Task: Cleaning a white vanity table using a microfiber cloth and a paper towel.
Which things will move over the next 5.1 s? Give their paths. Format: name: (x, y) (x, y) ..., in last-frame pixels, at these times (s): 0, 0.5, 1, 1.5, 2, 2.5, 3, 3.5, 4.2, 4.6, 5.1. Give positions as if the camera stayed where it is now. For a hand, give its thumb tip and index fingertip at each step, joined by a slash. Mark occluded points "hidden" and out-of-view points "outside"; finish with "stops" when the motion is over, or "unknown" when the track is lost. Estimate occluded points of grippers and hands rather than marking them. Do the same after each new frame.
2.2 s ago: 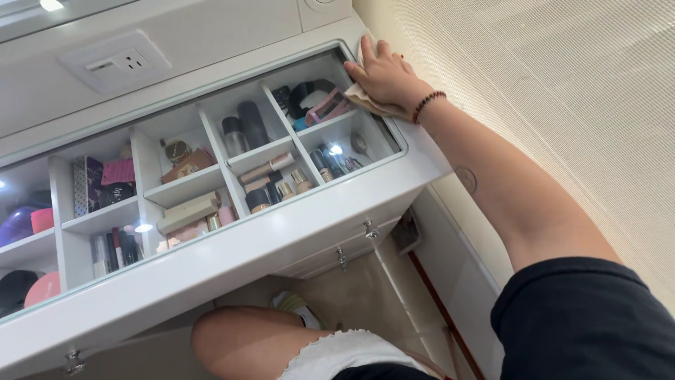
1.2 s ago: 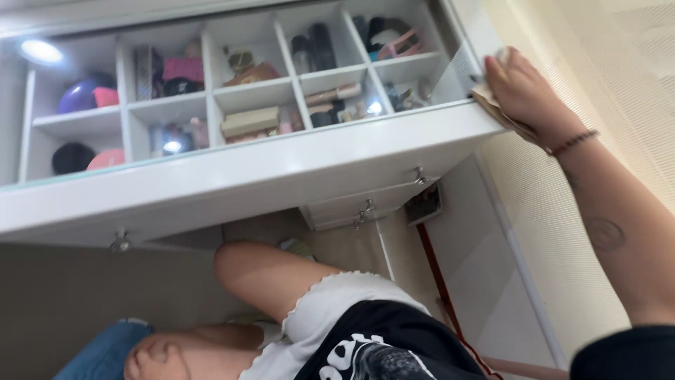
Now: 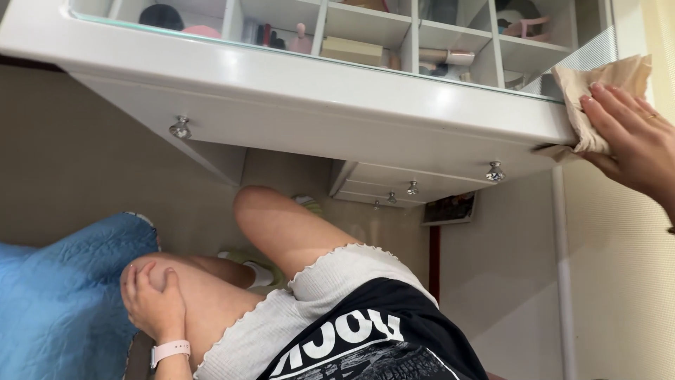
beige paper towel: (599, 100) (539, 92) (361, 54) (159, 27) (107, 12) (69, 41) outside outside (69, 102) (76, 34) (146, 49)
left hand: (173, 268)/(154, 262) (182, 252)/(162, 244) (189, 247)/(168, 244) (189, 242)/(174, 237) (193, 242)/(181, 236) (192, 241)/(181, 236) (192, 243)/(182, 241) (181, 253)/(173, 254) (174, 248)/(164, 252) (172, 250)/(164, 252) (179, 248)/(168, 241)
right hand: (567, 159)/(584, 96) (517, 123)/(530, 93) (353, 100)/(353, 48) (149, 49)/(142, 11) (98, 58)/(94, 46) (74, 91)/(59, 85) outside outside (46, 110)/(78, 100) (77, 94)/(36, 40) (152, 70)/(116, 30)

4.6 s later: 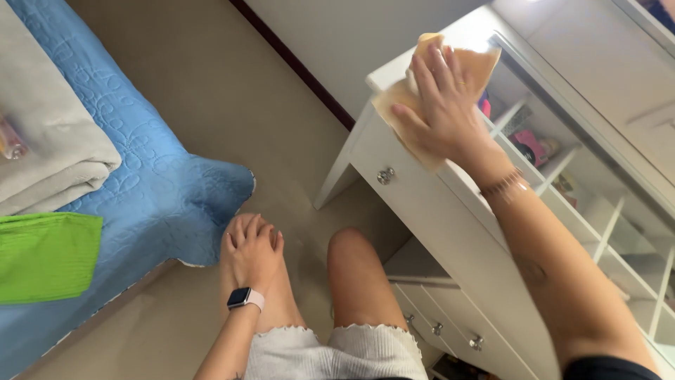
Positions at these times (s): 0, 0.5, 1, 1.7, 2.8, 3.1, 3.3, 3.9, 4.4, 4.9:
beige paper towel: (435, 95) (453, 129) (628, 350) (427, 164) (518, 251) (480, 211) (452, 177) (416, 183) (370, 131) (406, 177)
left hand: (279, 234)/(270, 228) (283, 236)/(279, 222) (279, 232)/(274, 216) (265, 248)/(258, 230) (283, 311)/(287, 291) (293, 302)/(294, 294) (298, 297)/(295, 295) (312, 368)/(312, 348) (306, 355)/(308, 343) (311, 349)/(311, 339)
right hand: (386, 118)/(405, 77) (440, 140)/(452, 108) (584, 342)/(586, 314) (402, 184)/(414, 155) (498, 267)/(529, 248) (450, 229)/(471, 202) (425, 196)/(437, 168) (402, 200)/(398, 169) (374, 159)/(360, 132) (406, 200)/(396, 174)

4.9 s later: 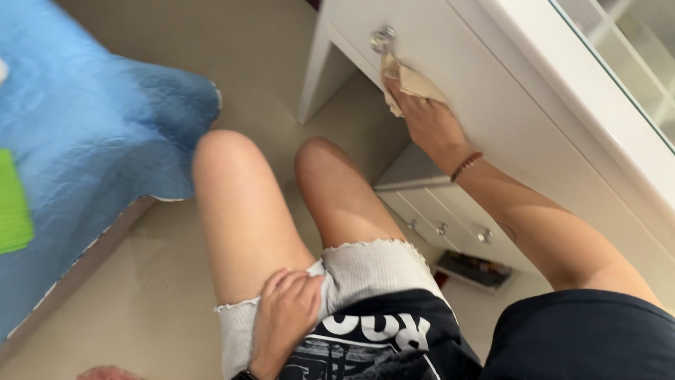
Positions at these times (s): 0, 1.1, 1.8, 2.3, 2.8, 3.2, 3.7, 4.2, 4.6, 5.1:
beige paper towel: (411, 84) (464, 108) outside (533, 212) (589, 262) (468, 190) (351, 82) (277, 139) (262, 226) (133, 253)
left hand: (323, 293)/(321, 282) (322, 279)/(318, 269) (313, 270)/(309, 261) (318, 267)/(315, 260) (324, 267)/(319, 257) (327, 258)/(318, 244) (297, 237)/(291, 234) (284, 223)/(290, 212) (243, 259)/(246, 236) (44, 277)/(53, 247)
right hand: (413, 116)/(399, 83) (468, 144)/(463, 114) outside (521, 195)/(556, 224) (562, 236)/(602, 259) (489, 178)/(495, 170) (366, 77)/(358, 67) (306, 158)/(293, 141) (356, 184)/(286, 183) (214, 225)/(191, 192)

